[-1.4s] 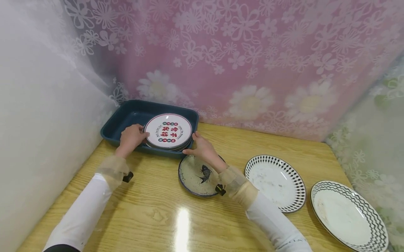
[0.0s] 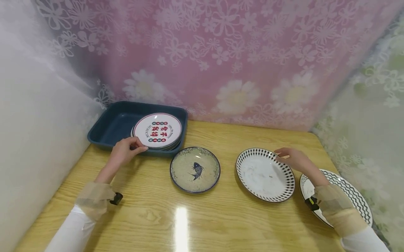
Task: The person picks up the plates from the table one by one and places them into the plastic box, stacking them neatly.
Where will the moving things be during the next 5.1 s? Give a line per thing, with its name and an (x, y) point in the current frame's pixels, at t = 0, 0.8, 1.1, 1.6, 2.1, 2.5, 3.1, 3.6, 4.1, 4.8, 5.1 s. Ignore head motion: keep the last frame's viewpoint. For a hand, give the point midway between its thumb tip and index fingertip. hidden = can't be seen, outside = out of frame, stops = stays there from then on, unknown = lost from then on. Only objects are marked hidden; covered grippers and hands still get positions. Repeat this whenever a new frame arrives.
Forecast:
white plate with black diamond rim: (265, 175) (264, 175) (261, 173) (255, 155) (211, 146) (185, 159) (164, 154) (147, 127) (153, 121) (155, 126) (155, 127)
left hand: (149, 149) (149, 149) (149, 149) (151, 146) (175, 142) (164, 155) (140, 150) (127, 131) (134, 122) (137, 127) (138, 127)
right hand: (278, 154) (285, 161) (285, 161) (280, 151) (240, 140) (216, 146) (197, 140) (184, 138) (181, 139) stops

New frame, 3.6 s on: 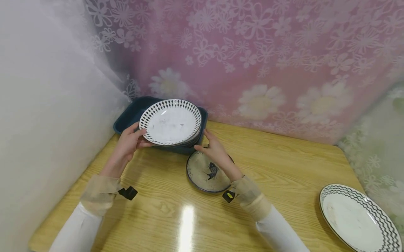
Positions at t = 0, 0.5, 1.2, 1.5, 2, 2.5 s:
white plate with black diamond rim: (170, 122) (176, 118) (176, 123) stops
left hand: (151, 125) (158, 117) (160, 122) (161, 123) (165, 127) (160, 130)

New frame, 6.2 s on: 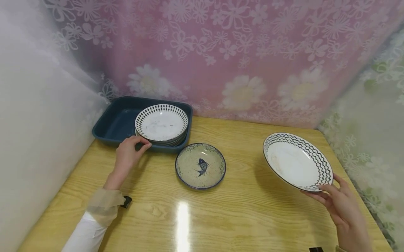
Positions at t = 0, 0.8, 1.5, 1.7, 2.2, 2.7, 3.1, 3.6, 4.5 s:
white plate with wavy line rim: (297, 162) (220, 156) (195, 145) (181, 129) (161, 119) (161, 122) stops
left hand: (155, 145) (196, 152) (172, 146) (159, 134) (146, 123) (148, 128) (147, 127) (150, 128) (146, 129)
right hand: (327, 174) (254, 154) (228, 141) (218, 129) (193, 132) (189, 135) (189, 135) (189, 135) (215, 139)

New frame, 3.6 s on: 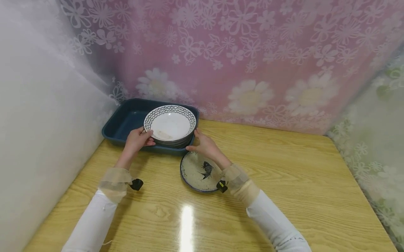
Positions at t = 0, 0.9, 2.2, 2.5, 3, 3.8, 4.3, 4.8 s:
beige plate with blue fish: (205, 170) (205, 170) (207, 169) (213, 167) (200, 161) (176, 137) (172, 120) (171, 122)
left hand: (157, 129) (153, 131) (164, 145) (165, 144) (180, 151) (158, 138) (157, 122) (159, 124)
right hand: (195, 138) (220, 142) (229, 166) (236, 164) (226, 155) (208, 134) (194, 136) (194, 137)

